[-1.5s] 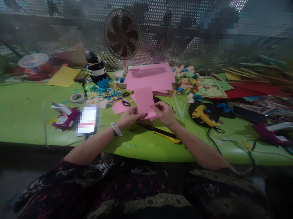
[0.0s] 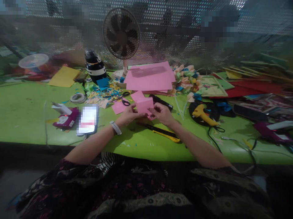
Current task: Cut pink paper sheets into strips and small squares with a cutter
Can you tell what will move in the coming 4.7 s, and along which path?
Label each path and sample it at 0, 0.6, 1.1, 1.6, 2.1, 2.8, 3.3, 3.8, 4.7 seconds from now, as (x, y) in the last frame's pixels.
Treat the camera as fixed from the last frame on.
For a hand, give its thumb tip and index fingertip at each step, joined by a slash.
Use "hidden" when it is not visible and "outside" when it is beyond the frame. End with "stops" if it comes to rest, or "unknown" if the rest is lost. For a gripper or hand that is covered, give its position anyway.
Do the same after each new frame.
folded pink paper piece: (145, 106) (146, 102) (147, 102) (145, 106) (144, 102) (143, 104) (144, 105) (139, 108) (131, 109)
left hand: (148, 115)/(145, 107) (149, 118)/(146, 105) (148, 118)/(146, 105) (148, 116)/(144, 105) (146, 115)/(142, 104) (146, 116)/(142, 104) (142, 114)/(134, 97) (133, 100)/(133, 101) (130, 117)/(128, 105)
right hand: (147, 109)/(152, 112) (149, 106)/(152, 109) (149, 106)/(152, 109) (145, 111)/(149, 113) (146, 117)/(149, 117) (144, 114)/(149, 117) (145, 111)/(150, 115) (142, 118)/(147, 119) (160, 131)/(161, 129)

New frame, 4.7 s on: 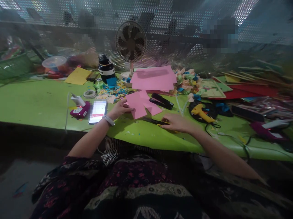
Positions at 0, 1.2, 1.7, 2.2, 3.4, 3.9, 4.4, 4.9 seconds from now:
folded pink paper piece: (136, 105) (137, 111) (137, 112) hidden (137, 113) stops
yellow and black cutter: (162, 123) (160, 118) (160, 119) (160, 119) (157, 121) (155, 121) (154, 126) (168, 114)
left hand: (135, 111)/(134, 101) (137, 114)/(132, 104) (138, 134)/(142, 119) unknown
right hand: (161, 126)/(163, 124) (163, 122)/(158, 117) (161, 122)/(156, 118) (160, 121)/(153, 119) (158, 124)/(152, 121) (155, 124)/(150, 123) (155, 127)/(150, 125) (167, 116)/(165, 114)

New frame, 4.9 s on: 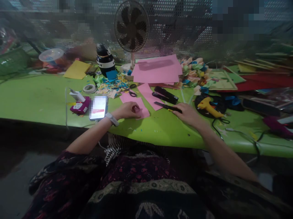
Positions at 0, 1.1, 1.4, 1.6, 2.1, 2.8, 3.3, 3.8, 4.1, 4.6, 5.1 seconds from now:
folded pink paper piece: (141, 108) (139, 108) (139, 108) (139, 108) (140, 110) (141, 105) (141, 102) (145, 103) (146, 94) (147, 97) (148, 97)
yellow and black cutter: (172, 108) (182, 111) stops
left hand: (140, 116)/(139, 110) (127, 100)/(124, 95) (126, 100)/(124, 94) (126, 98)/(125, 95) (126, 95)/(125, 91) (130, 100)/(127, 104) (143, 95)/(138, 98) (141, 94)/(139, 94) (142, 94)/(141, 92) (146, 95)/(144, 94) (145, 94)/(143, 96)
right hand: (171, 111)/(169, 108) (135, 99)/(135, 96) (135, 97)/(134, 96) (134, 96)/(133, 95) (136, 104)/(134, 100) (142, 114)/(139, 112) (145, 110)/(143, 111) (150, 107)/(141, 104) (147, 101)/(144, 98) (147, 96)/(150, 99) (152, 92)/(154, 93)

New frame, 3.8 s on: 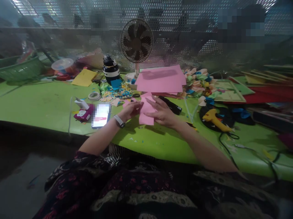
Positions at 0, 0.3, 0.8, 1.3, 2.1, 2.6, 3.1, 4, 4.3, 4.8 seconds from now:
folded pink paper piece: (147, 112) (149, 103) (150, 107) (151, 108) (150, 109) (151, 109) (150, 110) (148, 107) (147, 107) (146, 108)
left hand: (143, 103)/(142, 103) (145, 104)/(143, 101) (149, 105)/(147, 104) (148, 105)/(146, 106) (147, 104)/(145, 106) (148, 104)/(144, 108) (147, 104)/(144, 107) (150, 115)/(148, 115) (149, 113)/(147, 113) (150, 117)/(147, 115)
right hand: (152, 116)/(143, 114) (149, 111)/(146, 108) (150, 107)/(152, 109) (154, 103)/(157, 103) (153, 104)/(156, 108) (154, 104)/(156, 108) (152, 105)/(156, 109) (148, 116)/(151, 116) (153, 113)/(156, 115) (148, 117)/(153, 118)

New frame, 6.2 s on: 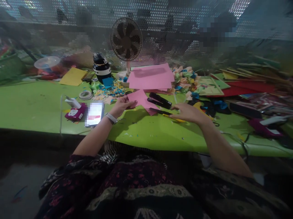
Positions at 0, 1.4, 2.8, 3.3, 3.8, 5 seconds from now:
folded pink paper piece: (137, 99) (136, 111) (135, 113) stops
yellow and black cutter: (173, 116) (160, 114) hidden (154, 119) hidden (175, 115)
left hand: (138, 102)/(135, 99) (137, 112)/(130, 111) (137, 128)/(139, 114) (136, 124)/(137, 111) (134, 117)/(137, 110) (134, 122)/(139, 120)
right hand: (168, 115)/(170, 112) (163, 116)/(159, 113) unknown

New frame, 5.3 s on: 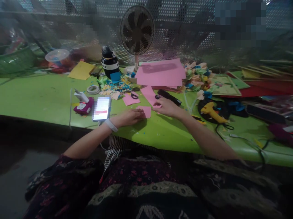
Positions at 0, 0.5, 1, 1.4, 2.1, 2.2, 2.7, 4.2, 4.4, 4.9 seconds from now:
folded pink paper piece: (144, 112) (142, 111) (134, 104) (129, 98) (130, 100) (130, 99) (131, 100) hidden hidden hidden
left hand: (140, 119)/(146, 117) (140, 114)/(141, 99) unknown
right hand: (153, 109)/(154, 108) (145, 110)/(148, 108) (139, 97)/(139, 95) (137, 98)/(138, 99) (136, 98)/(137, 98) (135, 97)/(136, 97) (133, 96)/(135, 96) (156, 101)/(160, 106) (156, 100)/(156, 102) (153, 103)/(152, 104)

